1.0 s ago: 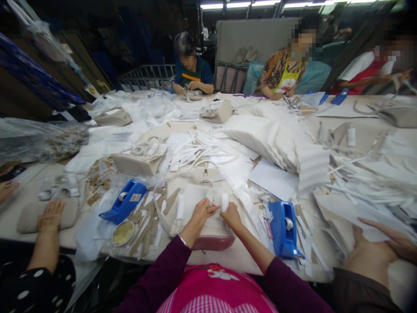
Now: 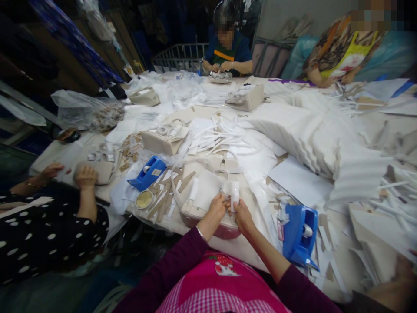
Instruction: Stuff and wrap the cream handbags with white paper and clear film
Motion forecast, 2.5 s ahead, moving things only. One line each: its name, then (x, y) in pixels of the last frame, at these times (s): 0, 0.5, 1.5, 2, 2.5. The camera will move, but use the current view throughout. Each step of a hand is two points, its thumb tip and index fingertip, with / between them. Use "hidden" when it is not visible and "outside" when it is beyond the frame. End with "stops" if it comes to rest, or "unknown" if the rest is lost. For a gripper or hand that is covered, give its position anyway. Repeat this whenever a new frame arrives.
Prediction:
beige strap with white paper wrap: (235, 194) (232, 196) (229, 196) (225, 201) (225, 197)
right hand: (234, 202)/(232, 202) (232, 207)/(231, 205) (230, 206)/(233, 207) (223, 189)/(228, 186) (224, 193)/(228, 193)

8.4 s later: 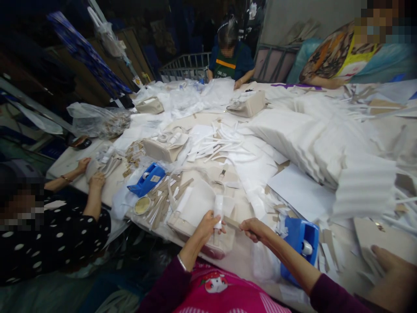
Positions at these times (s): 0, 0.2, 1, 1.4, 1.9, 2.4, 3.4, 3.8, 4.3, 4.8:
beige strap with white paper wrap: (219, 211) (219, 210) (217, 210) (216, 211) (216, 209) (216, 212) (214, 212) (213, 219) stops
left hand: (222, 215)/(218, 217) (222, 216)/(219, 216) (220, 213)/(220, 214) (220, 213)/(221, 215) (220, 213)/(220, 215) (219, 214)/(217, 216) (218, 216)/(213, 212) (218, 216)/(214, 211) stops
right hand: (241, 226)/(245, 227) (244, 227)/(246, 230) (225, 216)/(221, 211) (222, 213)/(214, 207) (233, 210)/(228, 203) (242, 223)/(243, 226) (229, 223)/(226, 214) (217, 211)/(216, 217) (217, 209)/(215, 209) (213, 212)/(210, 210)

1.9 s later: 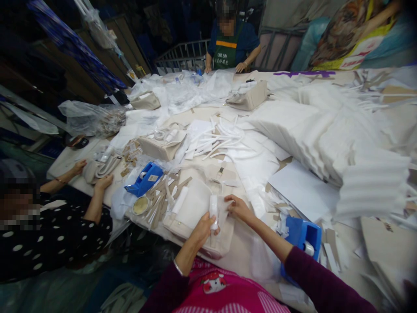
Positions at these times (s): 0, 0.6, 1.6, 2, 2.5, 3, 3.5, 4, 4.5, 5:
beige strap with white paper wrap: (213, 211) (213, 213) (211, 214) (210, 221) (210, 220) (210, 219) (210, 223) (210, 220) (213, 215) (216, 213)
left hand: (217, 215)/(218, 217) (216, 216)/(214, 218) (214, 218)/(210, 214) (215, 219)/(211, 213) (213, 214)/(212, 210) (214, 214)/(213, 211) (215, 216)/(211, 212) (212, 218)/(209, 215) (214, 216)/(210, 217) (218, 216)/(212, 216)
right hand: (231, 211)/(226, 203) (240, 224)/(242, 227) (226, 225)/(223, 216) (214, 213)/(213, 219) (215, 210)/(212, 211) (210, 213)/(207, 212) (209, 214)/(209, 216) (221, 217)/(208, 216) (233, 206)/(227, 203) (321, 275)/(320, 271)

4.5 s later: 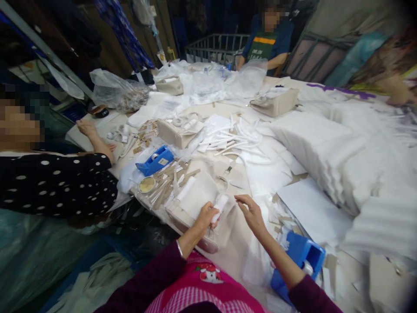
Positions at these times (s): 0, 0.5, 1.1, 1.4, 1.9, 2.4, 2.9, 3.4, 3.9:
small piece of clear tape: hidden (313, 294) (306, 312) outside (218, 213) (216, 208) (217, 207) (216, 207) hidden
left hand: (219, 211)/(215, 211) (223, 212)/(217, 211) (224, 212)/(219, 209) (224, 211)/(217, 206) (221, 211)/(215, 202) (221, 211)/(216, 206) (222, 211)/(216, 204) (221, 211)/(216, 207) (220, 210)/(215, 208)
right hand: (242, 206)/(236, 202) (318, 296)/(317, 292) outside outside (223, 214)/(225, 218) unknown

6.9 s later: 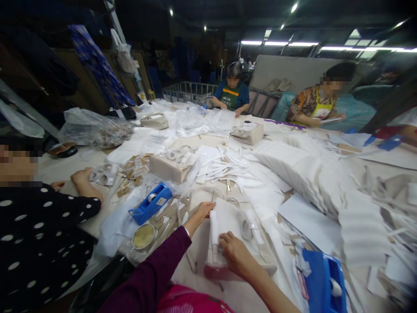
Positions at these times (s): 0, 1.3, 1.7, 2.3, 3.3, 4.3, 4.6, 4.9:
cream handbag with gold clasp: (236, 241) (246, 252) stops
beige strap in clear film: (182, 213) (182, 213) (186, 193) (194, 240) (190, 245) (233, 205) (237, 203) (233, 201)
left hand: (217, 205)/(217, 209) (196, 205)/(193, 198) (183, 208)/(181, 199) (206, 216)/(202, 212) (212, 256)/(204, 239) (241, 209)/(243, 207) (244, 213)/(243, 214) (246, 221)/(244, 216)

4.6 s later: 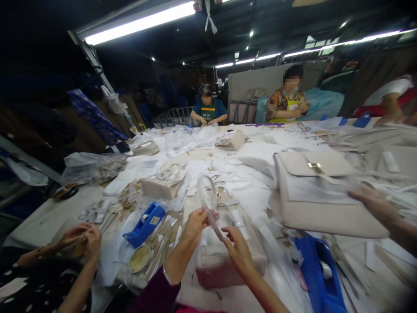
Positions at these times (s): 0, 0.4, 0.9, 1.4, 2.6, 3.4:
beige strap in clear film: (208, 204) (204, 203) (203, 207) (210, 201) (211, 209) (207, 217)
left hand: (210, 211)/(214, 212) (210, 217)/(213, 213) (201, 214)/(207, 212) (215, 221)/(210, 209) (214, 216)/(216, 211) (209, 215)/(213, 217)
right hand: (222, 236)/(221, 235) (219, 218)/(218, 227) (212, 222)/(208, 227) (214, 219)/(215, 226) unknown

